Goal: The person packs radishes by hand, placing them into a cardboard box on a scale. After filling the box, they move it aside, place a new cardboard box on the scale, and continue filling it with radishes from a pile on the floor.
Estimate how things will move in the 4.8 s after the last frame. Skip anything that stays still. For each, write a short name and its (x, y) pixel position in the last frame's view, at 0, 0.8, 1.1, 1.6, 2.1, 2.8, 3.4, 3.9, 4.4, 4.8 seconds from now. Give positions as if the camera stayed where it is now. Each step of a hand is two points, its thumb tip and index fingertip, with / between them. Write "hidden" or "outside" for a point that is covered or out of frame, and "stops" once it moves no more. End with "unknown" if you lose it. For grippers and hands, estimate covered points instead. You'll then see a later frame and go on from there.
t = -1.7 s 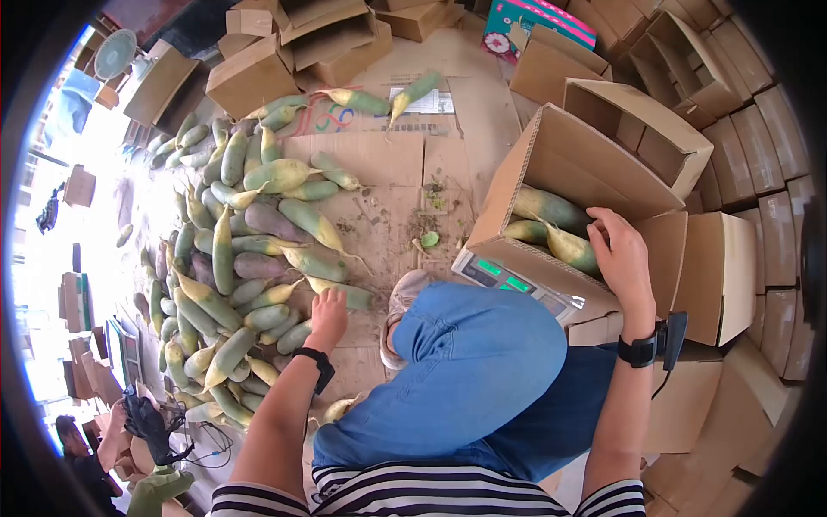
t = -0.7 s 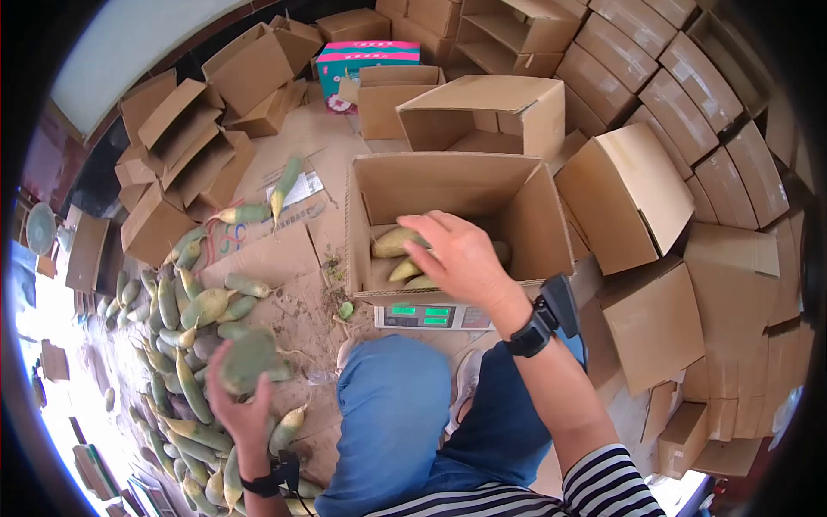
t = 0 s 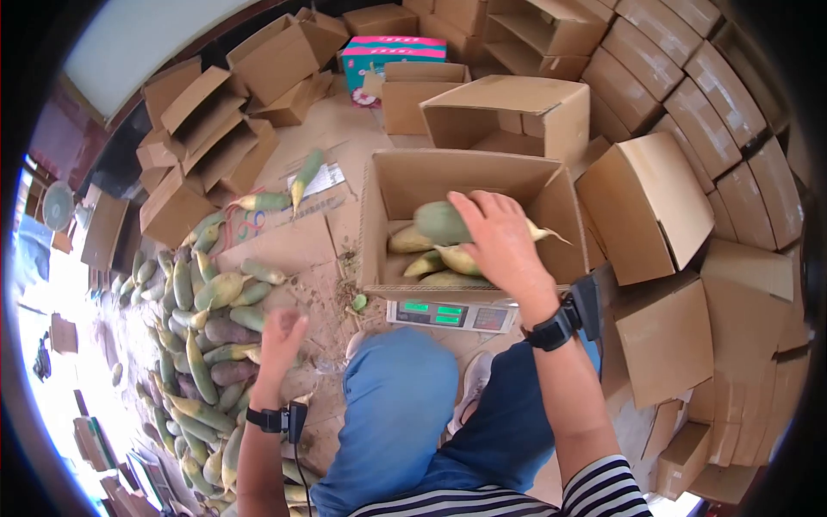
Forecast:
green radish with pale yellow tip: (275, 354) (275, 354) (275, 356) (309, 368) (299, 279) (446, 236) (467, 249) (457, 230) stops
tapered green and yellow radish: (280, 421) (280, 421) (280, 421) (280, 421) (280, 421) (280, 421) (280, 421) (289, 414) (275, 385) (284, 335)
left hand: (306, 321)/(296, 311) (294, 364)/(292, 354) (291, 363)/(288, 351) (320, 376)/(305, 356) (281, 306)/(263, 253) (175, 384)/(148, 381) (306, 440)/(294, 432) (297, 414)/(292, 404) (285, 395)/(262, 372) (309, 364)/(222, 326)
right hand: (469, 241)/(457, 194) (420, 250)/(413, 222) (417, 250)/(414, 227) (423, 254)/(423, 228) (386, 295)/(395, 206) (469, 268)/(467, 212) (471, 273)/(462, 235) (457, 240)/(452, 218) (466, 213)/(469, 197) (378, 310)/(369, 239)

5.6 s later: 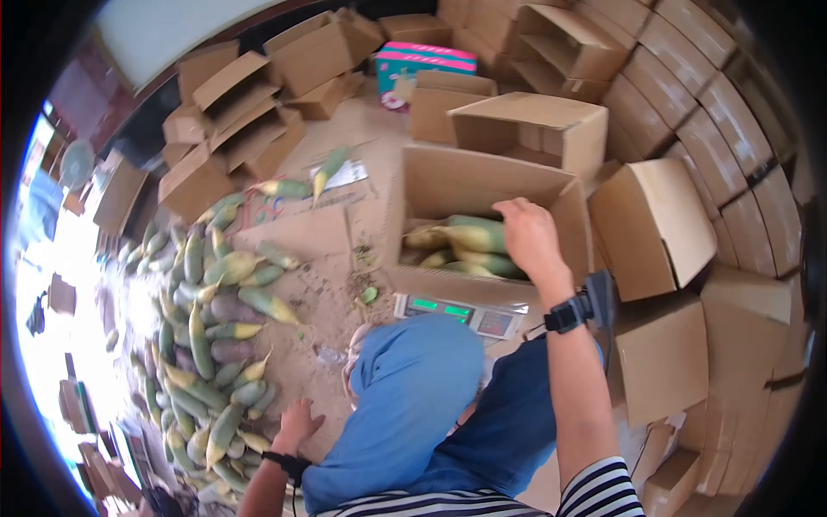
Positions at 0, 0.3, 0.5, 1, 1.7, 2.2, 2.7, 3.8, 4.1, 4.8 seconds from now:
plump green radish: (248, 393) (248, 393) (248, 393) (248, 393) (247, 402) (243, 333) (420, 241) (461, 253) (467, 243) (453, 218)
left hand: (323, 419)/(309, 403) (287, 420)/(276, 412) (279, 414)/(267, 404) (257, 394)/(255, 384) (264, 415)/(254, 399) (246, 364)/(207, 336) (400, 268)/(368, 221) (299, 419)/(287, 410) (282, 410)/(270, 404) (290, 310)/(290, 322)
right hand: (512, 219)/(502, 208) (492, 233)/(479, 218) (474, 223)/(466, 210) (436, 235)/(435, 221) (436, 238)/(436, 224) (440, 237)/(440, 213) (441, 270)/(443, 204) (457, 242)/(454, 233) (481, 249)/(475, 251) (462, 234)/(460, 223)

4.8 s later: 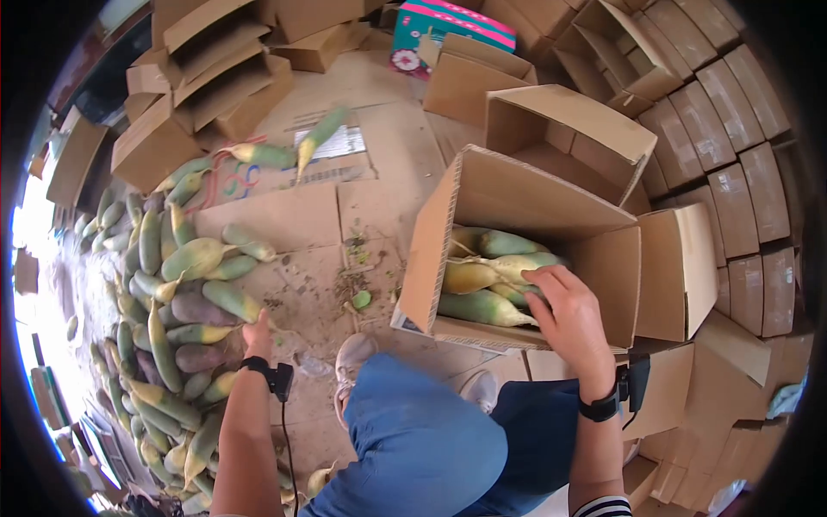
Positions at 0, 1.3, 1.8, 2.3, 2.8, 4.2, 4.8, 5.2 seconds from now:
large green radish with long root: (235, 302) (621, 264) (526, 253) (507, 251) stops
open cardboard box of radishes: (519, 255) (519, 255) (519, 255) (519, 255) (519, 255) (626, 348) outside outside
left hand: (265, 309)/(265, 321) (484, 420)/(474, 366) (314, 428)/(300, 410) (275, 435)/(265, 432) (284, 428)/(277, 417) (532, 314)/(514, 298) (552, 511)/(548, 507) (614, 468)/(620, 453)
right hand: (533, 294)/(532, 278) (618, 287)/(594, 239) (536, 268)/(540, 231) (576, 298)/(580, 271) (645, 377)/(650, 357) (647, 367)/(645, 376) outside outside

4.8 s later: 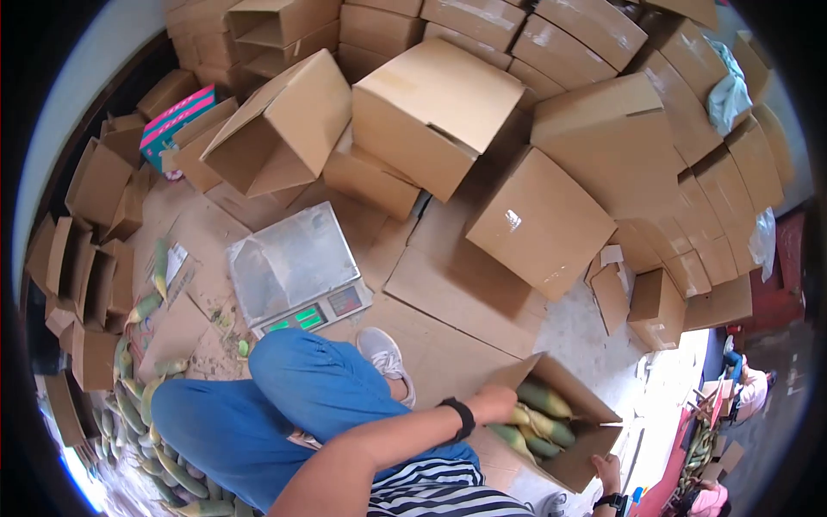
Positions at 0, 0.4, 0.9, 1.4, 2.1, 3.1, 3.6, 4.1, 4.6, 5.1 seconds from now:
open cardboard box of radishes: (550, 421) (506, 412) stops
plain brown cardboard box: (433, 114) (433, 114) (433, 114) (433, 114) (438, 113) (232, 231) (261, 240) stops
empty open cardboard box: (278, 127) (278, 127) (278, 127) (278, 127) (278, 127) (278, 127) (278, 127) (278, 127) (274, 139) (329, 88)
left hand: (507, 414)/(503, 411) (417, 353)/(416, 331) (176, 391)/(161, 379) (174, 396)/(160, 388) (178, 392)/(162, 386) (170, 415)/(156, 410) (166, 421)/(153, 416) (172, 412)/(156, 405) (169, 404)/(154, 394) (172, 406)/(156, 397)
right hand: (594, 456)/(593, 462) (636, 368)/(640, 369) (649, 177)/(660, 158) (655, 149)/(671, 131) (484, 121)/(474, 132) (307, 285)/(311, 266) (313, 269)/(319, 253) (210, 166)/(215, 164) (240, 125)/(237, 117) (390, 84)/(391, 79)

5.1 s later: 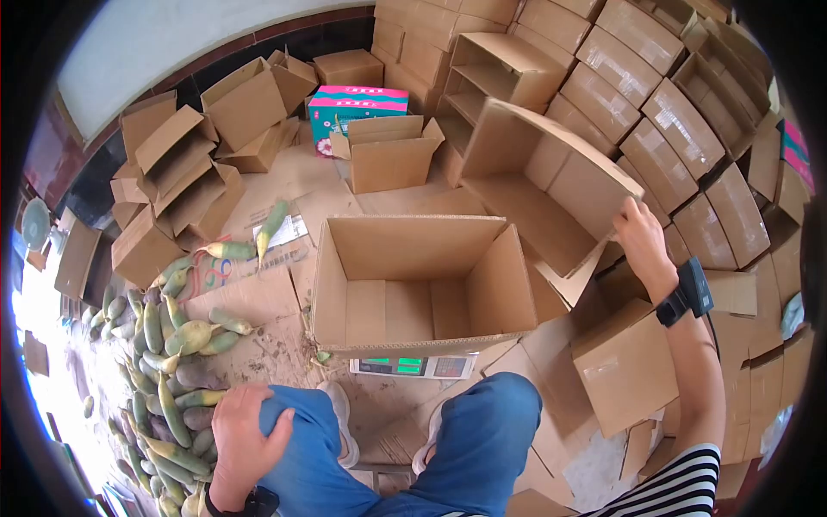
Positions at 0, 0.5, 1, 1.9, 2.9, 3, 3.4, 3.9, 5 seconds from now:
long pale green radish: hidden hidden (202, 498) (214, 484) (420, 289) (408, 295) (414, 342) stops
empty open cardboard box: (547, 185) (579, 223) stops
left hand: (287, 416)/(268, 397) (294, 411)/(275, 396) (232, 433)/(226, 428) (220, 502)/(209, 495) (332, 465)/(299, 420) (329, 464)/(294, 419) (316, 458)/(283, 411) (288, 463)/(264, 408) (166, 427)/(161, 426)
right hand: (620, 234)/(622, 229) (568, 290)/(575, 273) (527, 290)/(531, 273) (273, 477)/(243, 452) (406, 326)/(412, 261) (408, 324)/(414, 272) (407, 324)/(404, 307) (267, 426)/(244, 403) (250, 447)/(236, 429)

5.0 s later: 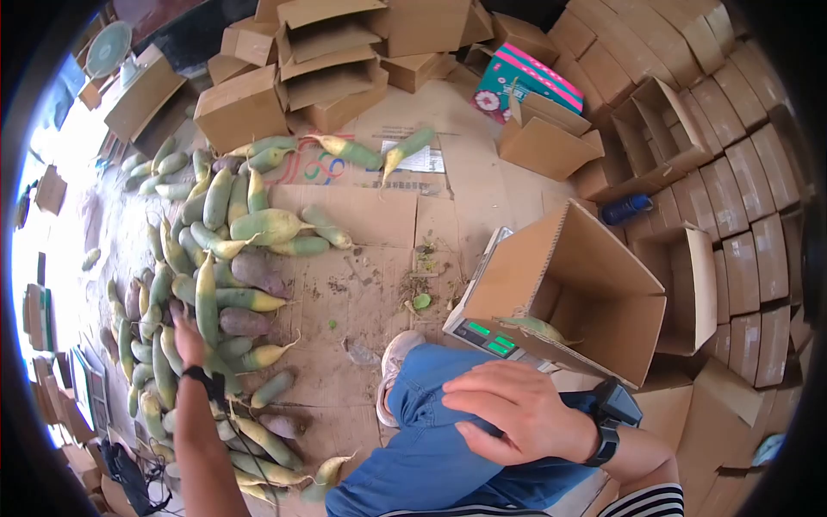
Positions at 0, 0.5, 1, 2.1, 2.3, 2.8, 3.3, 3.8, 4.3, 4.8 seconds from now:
long dark green and yellow radish: (209, 354) (310, 366) (624, 314) (554, 314) stops
slender green radish with long yellow tip: (207, 300) (207, 300) (207, 300) (207, 300) (207, 300) (205, 294) (214, 294) (261, 354) (655, 348) (568, 295)
left hand: (190, 320)/(183, 317) (247, 360)/(252, 352) (621, 424)/(624, 371) (339, 410)/(327, 401) (309, 404)/(296, 393) (206, 326)/(185, 310) (224, 326)/(202, 319) (259, 356)/(267, 359) (567, 422)/(604, 354) (348, 433)/(331, 415)
right hand: (461, 426)/(455, 401) (467, 436)/(469, 415) (636, 349)/(686, 296) (596, 329)/(592, 312) (546, 427)/(553, 402) (456, 436)/(450, 410) (449, 436)/(434, 416) (483, 432)/(480, 418) (635, 428)/(672, 326) (575, 322)/(583, 292)

